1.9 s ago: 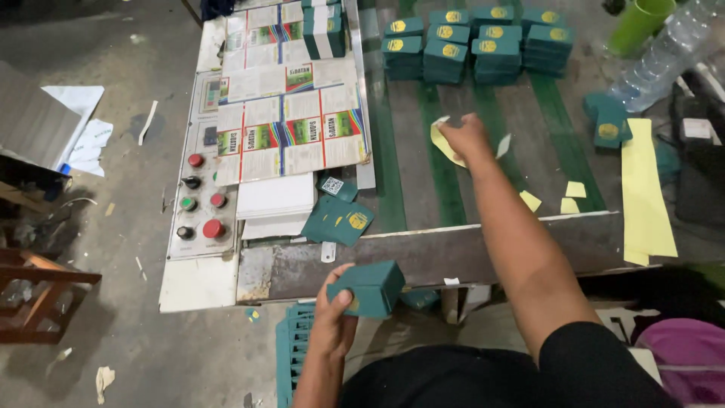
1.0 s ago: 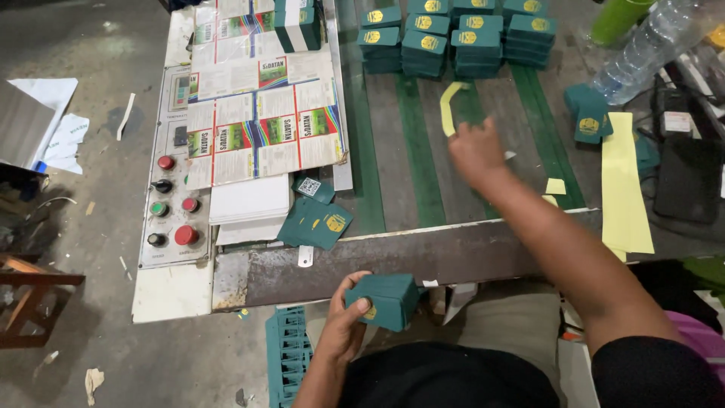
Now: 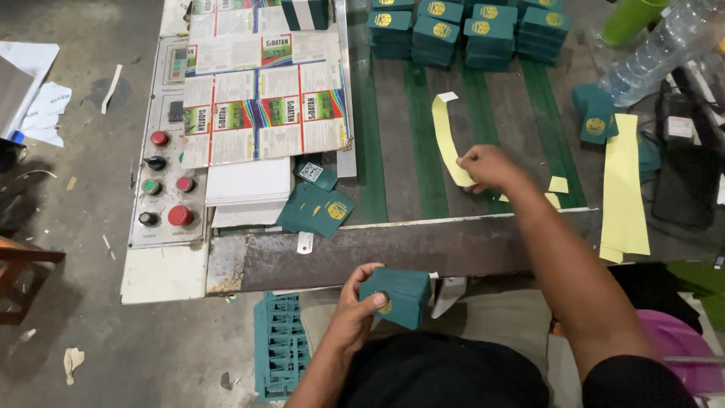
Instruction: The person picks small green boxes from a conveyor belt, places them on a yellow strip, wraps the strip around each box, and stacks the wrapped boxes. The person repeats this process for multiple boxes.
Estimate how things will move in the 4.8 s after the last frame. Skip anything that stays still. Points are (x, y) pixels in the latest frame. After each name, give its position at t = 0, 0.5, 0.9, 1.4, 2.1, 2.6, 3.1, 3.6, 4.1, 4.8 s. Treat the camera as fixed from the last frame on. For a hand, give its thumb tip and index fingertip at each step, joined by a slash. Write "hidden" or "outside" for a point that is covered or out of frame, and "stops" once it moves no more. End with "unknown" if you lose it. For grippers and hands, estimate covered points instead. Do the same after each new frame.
stack of green cards: (397, 296) (417, 248) (435, 240) (440, 240) (440, 242) (458, 257) (442, 272) (442, 255) (439, 249) (441, 248)
left hand: (382, 297)/(381, 268) (412, 248)/(394, 224) (433, 270)/(419, 211) (436, 267)/(408, 214) (434, 272)/(403, 222) (444, 294)/(420, 219) (419, 270)/(429, 266) (428, 286)/(411, 226) (433, 280)/(404, 232) (423, 273)/(405, 232)
right hand: (458, 162)/(463, 168) (460, 254)/(441, 209) (443, 272)/(451, 210) (440, 274)/(462, 213) (445, 272)/(467, 215) (465, 290)/(479, 234) (474, 284)/(470, 273) (460, 285)/(468, 220) (448, 276)/(467, 223) (448, 272)/(469, 223)

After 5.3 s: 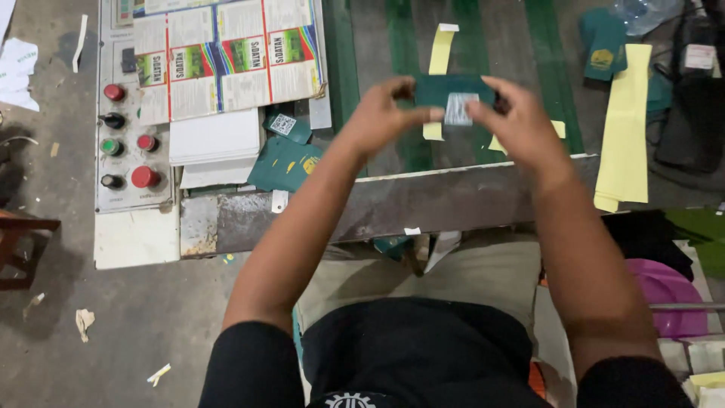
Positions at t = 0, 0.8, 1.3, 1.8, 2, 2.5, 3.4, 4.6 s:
stack of green cards: (453, 100) (446, 82) (454, 81) (452, 78) (446, 83) (445, 80) (448, 69) (445, 70)
left hand: (437, 118)/(416, 89) (439, 78)/(419, 81) (440, 84)/(440, 60) (432, 86)/(436, 65) (427, 92)/(432, 72) (428, 89)/(429, 70) (433, 81)/(431, 64) (434, 87)/(435, 68)
right hand: (469, 108)/(478, 78) (457, 71)/(461, 95) (455, 72)/(459, 93) (452, 72)/(457, 82) (458, 56)/(462, 31) (460, 61)/(449, 50) (457, 80)/(444, 68) (442, 82)/(446, 80)

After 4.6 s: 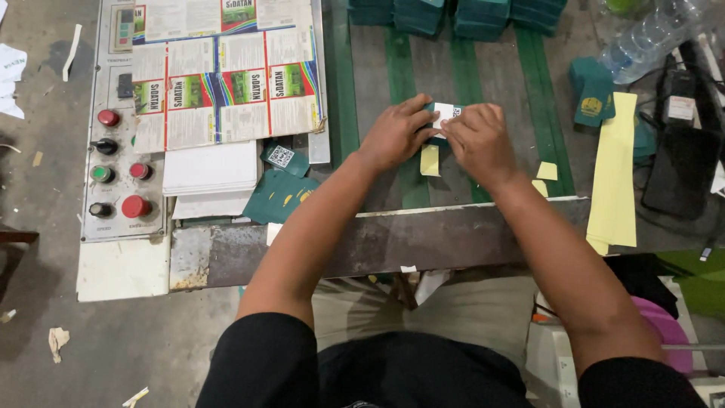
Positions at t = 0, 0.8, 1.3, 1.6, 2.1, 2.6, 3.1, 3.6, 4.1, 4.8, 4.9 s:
stack of green cards: (444, 120) (445, 123) (443, 121) (440, 118) (432, 125) (434, 125) (437, 129) (413, 131) (421, 155) (398, 166) (401, 167)
yellow paper strip with white back: (441, 121) (442, 122) (443, 121) (440, 118) (435, 126) (434, 124) (432, 127) (409, 134) (422, 155) (404, 169) (404, 172)
left hand: (432, 134)/(434, 116) (430, 133)/(435, 114) (430, 137)/(432, 117) (432, 128)/(431, 115) (432, 129)/(418, 97) (427, 108)/(410, 95) (421, 109)/(417, 113) (387, 128)/(393, 145) (375, 173)/(376, 176) (372, 180)/(370, 180) (367, 181)/(366, 181)
right hand: (442, 132)/(445, 130) (443, 133)/(451, 130) (446, 122)/(449, 102) (443, 116)/(454, 117) (433, 108)/(457, 76) (439, 95)/(445, 81) (453, 132)/(455, 123) (422, 146)/(443, 119) (411, 165)/(433, 122) (396, 187)/(406, 139) (399, 187)/(404, 140)

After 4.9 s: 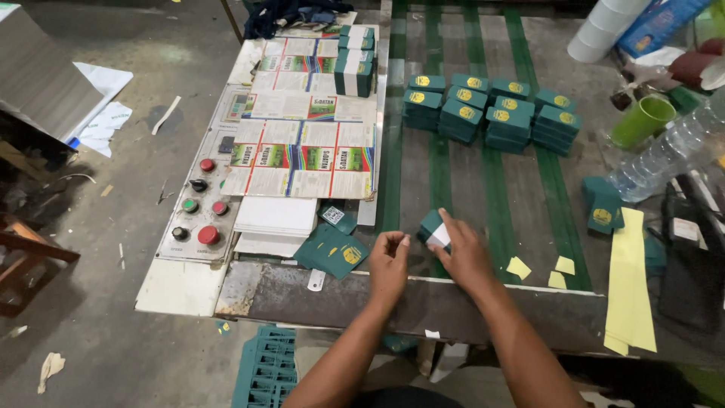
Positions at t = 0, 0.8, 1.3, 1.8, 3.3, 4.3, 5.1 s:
stack of green cards: (437, 231) (432, 232) (373, 196) (343, 108) (350, 83) stops
yellow paper strip with white back: (439, 236) (437, 232) (382, 195) (346, 104) (350, 82) stops
left hand: (406, 239)/(404, 239) (426, 232)/(411, 228) (371, 189)/(360, 183) (338, 96)/(340, 115) (374, 99)/(325, 88) (372, 100)/(327, 90) (371, 118)/(328, 89)
right hand: (433, 248)/(442, 209) (428, 241)/(444, 202) (435, 218)/(462, 173) (437, 216)/(452, 186) (442, 214)/(450, 194) (442, 213)/(450, 193) (439, 204)/(449, 186)

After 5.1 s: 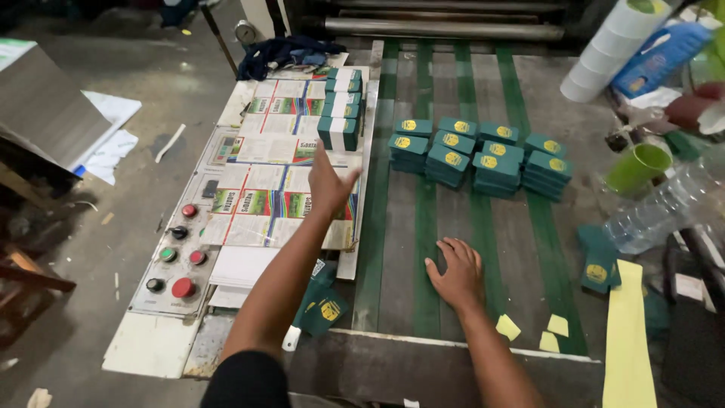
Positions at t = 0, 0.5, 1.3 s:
left hand: (359, 169)/(317, 140) (324, 354)/(314, 344) (321, 336)/(316, 334)
right hand: (429, 261)/(440, 242) (429, 256)/(436, 242) (434, 258)/(434, 255)

